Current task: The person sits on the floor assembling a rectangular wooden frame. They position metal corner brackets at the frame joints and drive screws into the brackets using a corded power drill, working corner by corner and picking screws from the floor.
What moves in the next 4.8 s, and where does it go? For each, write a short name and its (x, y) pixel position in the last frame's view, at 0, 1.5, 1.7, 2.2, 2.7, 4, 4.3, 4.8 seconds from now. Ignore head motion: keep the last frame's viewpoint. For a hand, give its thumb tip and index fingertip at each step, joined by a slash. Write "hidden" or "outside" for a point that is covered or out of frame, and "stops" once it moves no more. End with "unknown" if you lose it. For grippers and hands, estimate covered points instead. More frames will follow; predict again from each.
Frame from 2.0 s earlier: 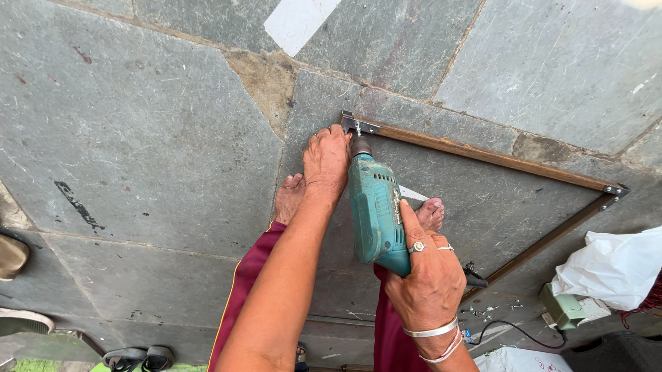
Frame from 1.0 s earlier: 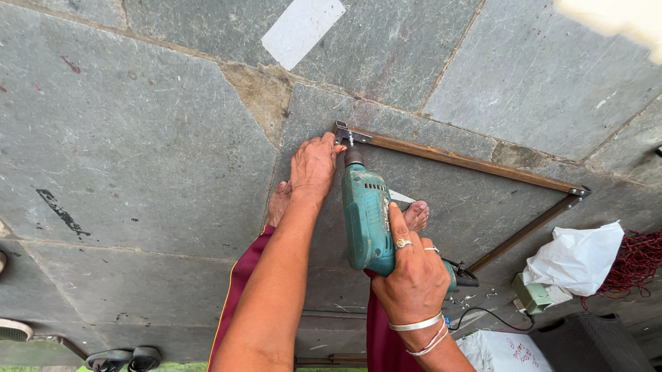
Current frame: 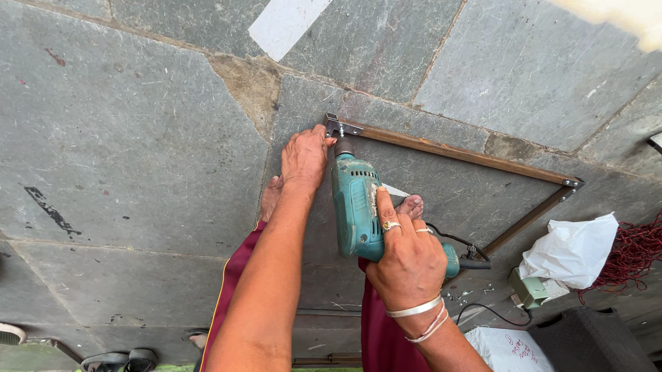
teal corded power drill: (358, 207) (355, 204) (359, 204) (422, 256) (401, 258) (357, 221) (355, 219) (353, 214)
handful of silver screws: hidden hidden hidden (317, 177) (325, 183) (321, 160) (321, 161) hidden
silver screw: hidden hidden hidden hidden (330, 167) (329, 136) stops
left hand: (333, 138)/(320, 137) (329, 135)/(318, 135) (330, 136)/(319, 134) (320, 155)/(324, 159) (330, 156)/(338, 167) (326, 138)/(339, 140) (324, 137)/(337, 140) (326, 147)/(339, 174)
right hand: (373, 252)/(383, 186) (384, 228)/(374, 177) (389, 242)/(379, 183) (410, 306)/(421, 271) (395, 308)/(412, 264) (373, 260)/(378, 209) (368, 262)/(374, 206) (369, 256)/(374, 199)

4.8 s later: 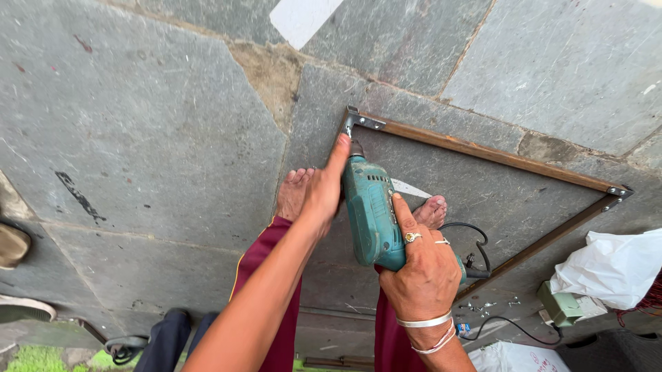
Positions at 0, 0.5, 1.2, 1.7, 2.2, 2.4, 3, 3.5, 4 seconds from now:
teal corded power drill: (371, 212) (365, 212) (367, 201) (428, 252) (405, 259) (404, 257) (371, 244) (366, 227) (353, 224)
silver screw: hidden hidden hidden hidden (342, 174) (342, 172) (344, 151) (340, 143) (342, 145)
left hand: (345, 142)/(358, 171) (370, 169)/(378, 183) (345, 153)/(360, 173) (330, 163)/(336, 169) (337, 157)/(354, 170) (335, 156)/(352, 168) (337, 147)/(352, 152) (337, 141)/(350, 147) (356, 176)/(339, 181)
right hand: (386, 258)/(395, 196) (391, 255)/(384, 190) (401, 239)/(388, 178) (421, 308)/(445, 250) (406, 310)/(423, 260) (402, 308)/(414, 267) (396, 286)/(397, 237) (388, 270)/(387, 215) (373, 266)/(373, 206)

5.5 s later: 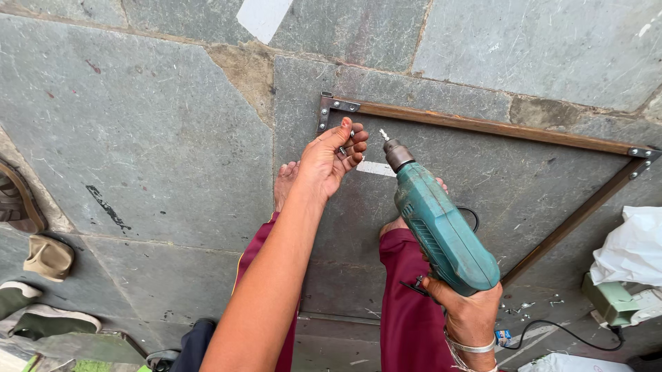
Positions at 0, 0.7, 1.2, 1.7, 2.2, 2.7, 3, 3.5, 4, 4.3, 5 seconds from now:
teal corded power drill: (442, 225) (410, 220) (374, 194) (367, 177) (357, 183) (353, 173) (357, 171) (370, 169) (437, 270) (426, 251) (412, 226)
handful of silver screws: (342, 151) (341, 150) hidden hidden hidden hidden hidden hidden (306, 187) stops
silver screw: hidden (354, 143) (358, 125) (358, 123) (351, 111) (351, 108) (352, 106) (357, 110) stops
left hand: (345, 123)/(356, 128) (350, 123)/(358, 138) (352, 115)/(366, 120) (354, 116)/(364, 117) (373, 142)/(367, 174) (369, 137)/(375, 152) (369, 127)/(375, 146) (347, 120)/(355, 150) (293, 194)/(297, 191) (293, 188)/(295, 187) (308, 300)/(316, 290)
right hand: (425, 281)/(437, 255) (415, 270)/(435, 218) (389, 245)/(398, 188) (384, 231)/(395, 169) (380, 238)/(384, 164) (378, 224)/(378, 152) (381, 211)/(379, 143) (402, 211)/(389, 147) (435, 298)/(463, 263) (427, 274)/(443, 259) (321, 236)/(310, 217)

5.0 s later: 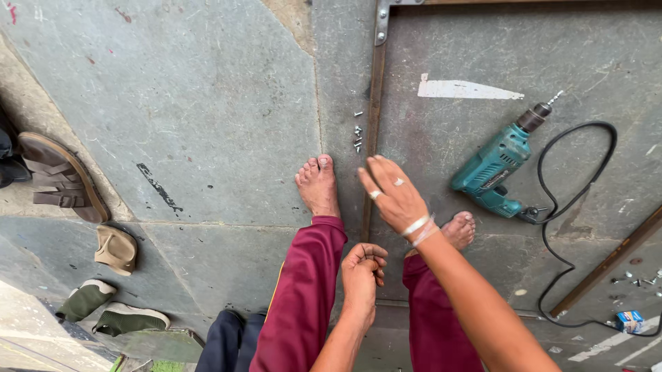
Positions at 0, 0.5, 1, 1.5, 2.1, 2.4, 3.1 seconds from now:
handful of silver screws: (358, 135) (378, 166) (401, 202) (429, 245) (529, 301) (637, 316) hidden
left hand: (375, 265)/(383, 253) (366, 249)/(372, 238) (345, 225)/(350, 216) (431, 274)/(422, 252) (588, 355)/(584, 335) outside outside
right hand: (382, 188)/(367, 164) (348, 140)/(343, 135) (353, 146)/(356, 141) (436, 233)/(421, 237) (534, 288)/(532, 282) (629, 300)/(633, 297) outside

